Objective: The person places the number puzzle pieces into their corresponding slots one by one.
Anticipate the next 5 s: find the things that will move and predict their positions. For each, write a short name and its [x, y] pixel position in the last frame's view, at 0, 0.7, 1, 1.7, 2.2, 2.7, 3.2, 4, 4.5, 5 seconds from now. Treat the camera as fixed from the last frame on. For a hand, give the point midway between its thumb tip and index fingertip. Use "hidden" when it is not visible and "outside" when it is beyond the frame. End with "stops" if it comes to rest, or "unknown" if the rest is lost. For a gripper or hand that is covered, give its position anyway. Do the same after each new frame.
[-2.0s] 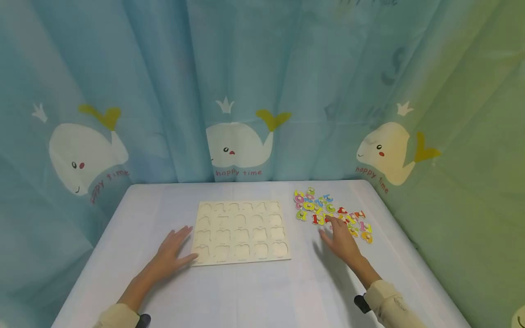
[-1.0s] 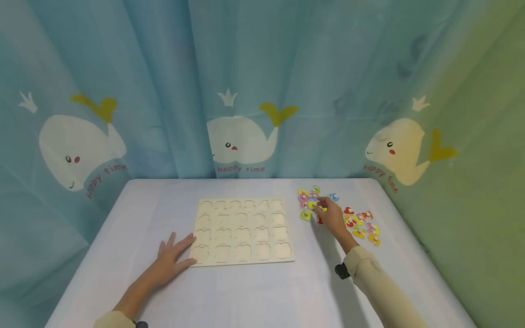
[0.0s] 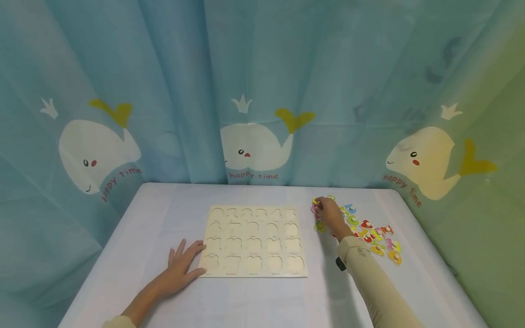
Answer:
pink number 0 puzzle piece: [317, 205] [283, 211] [261, 215] [227, 218] [216, 214] stops
right hand: [316, 206] [283, 210] [261, 215] [226, 219] [216, 214] [214, 213] [252, 200] [319, 203] [355, 207] [386, 232]

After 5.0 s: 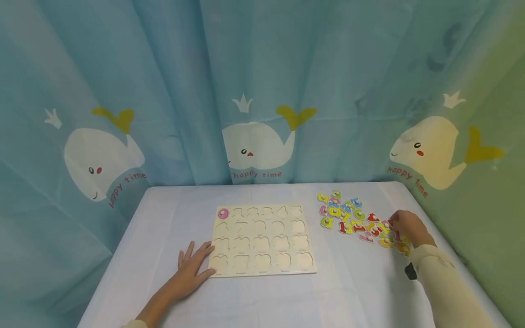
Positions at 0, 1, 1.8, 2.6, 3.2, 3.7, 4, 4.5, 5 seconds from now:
orange number 1 puzzle piece: [390, 223] [385, 211] [292, 210] [248, 213] [236, 212] stops
right hand: [393, 225] [377, 210] [286, 208] [245, 213] [234, 210] [235, 209] [244, 202] [299, 195] [331, 197]

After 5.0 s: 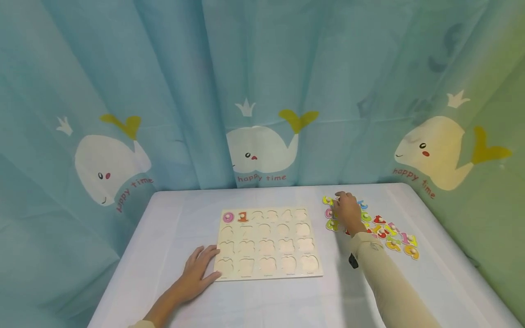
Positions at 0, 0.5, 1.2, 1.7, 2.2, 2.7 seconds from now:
blue number 2 puzzle piece: [362, 205] [362, 205] [362, 205] [362, 204] [361, 201] [325, 197]
right hand: [336, 199] [355, 198] [355, 206] [368, 205] [362, 201] [324, 192]

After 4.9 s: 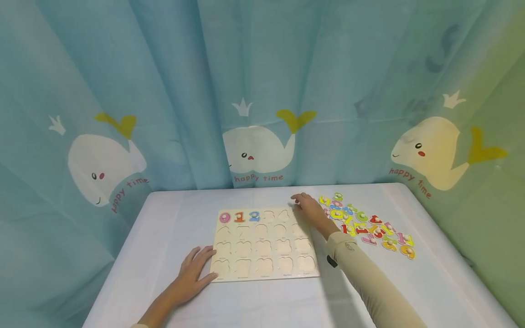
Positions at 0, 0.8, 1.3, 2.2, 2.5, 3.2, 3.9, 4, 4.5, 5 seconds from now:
green number 3 puzzle piece: [337, 197] [337, 197] [339, 195] [298, 208] [283, 213] [268, 214] stops
right hand: [294, 203] [343, 199] [339, 194] [298, 203] [281, 210] [266, 213] [267, 213] [270, 211] [300, 207] [333, 207]

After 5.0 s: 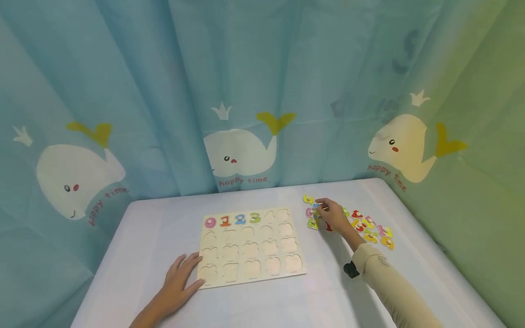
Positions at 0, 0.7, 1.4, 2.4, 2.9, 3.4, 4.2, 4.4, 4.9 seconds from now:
red number 4 puzzle piece: [357, 214] [357, 213] [335, 205] [272, 212] [269, 213] stops
right hand: [317, 205] [356, 212] [329, 204] [269, 209] [266, 212] [266, 213] [302, 203] [311, 199] [309, 196]

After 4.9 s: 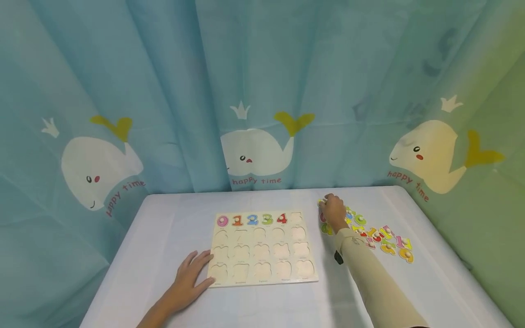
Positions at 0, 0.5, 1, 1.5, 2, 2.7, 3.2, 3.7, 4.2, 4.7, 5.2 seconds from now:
yellow number 5 puzzle piece: [322, 201] [310, 202] [296, 217] stops
green number 6 puzzle piece: [359, 220] [359, 220] [359, 220] [359, 220] [359, 220] [360, 218] [353, 210] [304, 217] [258, 237] [223, 237] [220, 235]
right hand: [324, 201] [311, 199] [293, 213] [293, 214] [306, 209] [361, 218] [355, 208] [304, 214] [255, 234] [222, 235] [219, 233]

